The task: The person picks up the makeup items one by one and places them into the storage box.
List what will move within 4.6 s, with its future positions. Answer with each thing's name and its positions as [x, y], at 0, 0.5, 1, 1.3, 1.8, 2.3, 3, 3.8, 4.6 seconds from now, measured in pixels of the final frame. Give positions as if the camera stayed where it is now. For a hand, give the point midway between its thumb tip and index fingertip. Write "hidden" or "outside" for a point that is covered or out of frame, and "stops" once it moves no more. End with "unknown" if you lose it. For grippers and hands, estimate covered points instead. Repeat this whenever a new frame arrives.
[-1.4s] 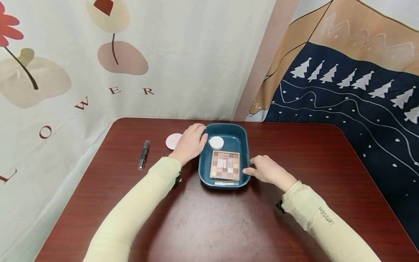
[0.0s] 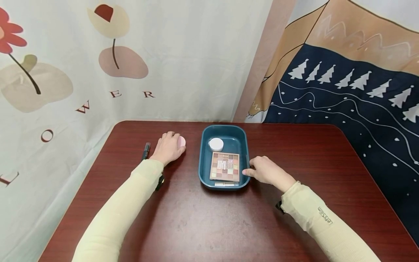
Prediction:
round pale pink compact: [177, 143] [178, 143] [178, 143] [180, 142] [186, 137] [198, 136] [209, 142] [214, 150] [215, 157]
left hand: [175, 141] [176, 142] [175, 143] [177, 141] [184, 137] [197, 137] [208, 143] [213, 152] [214, 160]

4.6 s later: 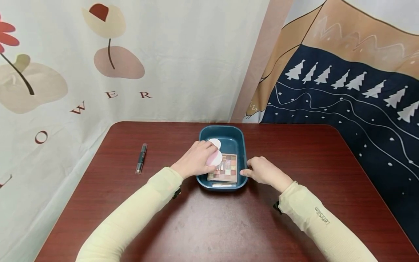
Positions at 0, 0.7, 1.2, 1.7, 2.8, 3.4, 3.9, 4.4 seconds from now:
left hand: [211, 160] [211, 162] [211, 162] [207, 153] [164, 148] [154, 148] [144, 147] [139, 150]

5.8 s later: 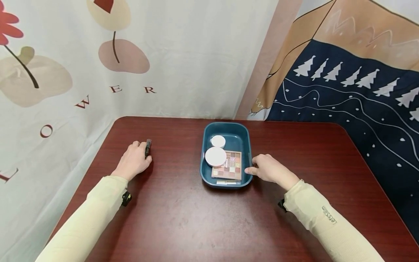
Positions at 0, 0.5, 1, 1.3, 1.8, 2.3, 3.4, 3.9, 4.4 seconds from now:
black makeup stick: [147, 153] [147, 153] [147, 153] [147, 153] [149, 152] [154, 151] [168, 149] [177, 146] [186, 145]
left hand: [141, 150] [140, 150] [139, 150] [139, 151] [142, 151] [148, 149] [163, 147] [173, 142] [183, 142]

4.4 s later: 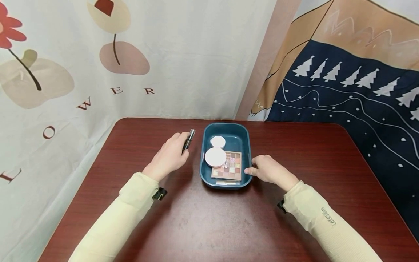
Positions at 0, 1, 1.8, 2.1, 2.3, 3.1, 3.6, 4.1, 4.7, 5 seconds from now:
black makeup stick: [186, 146] [206, 147] [215, 146] [222, 145] [225, 144] hidden hidden hidden hidden hidden
left hand: [182, 142] [203, 143] [213, 142] [218, 139] [222, 139] [235, 140] [236, 139] [236, 145] [237, 155] [237, 152]

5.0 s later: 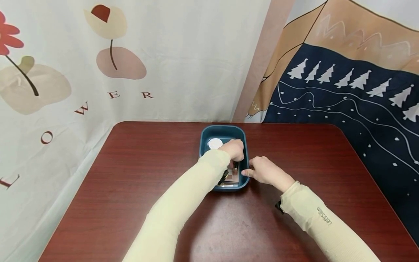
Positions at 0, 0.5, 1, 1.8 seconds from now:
left hand: [234, 154] [233, 148] [230, 145] [220, 142]

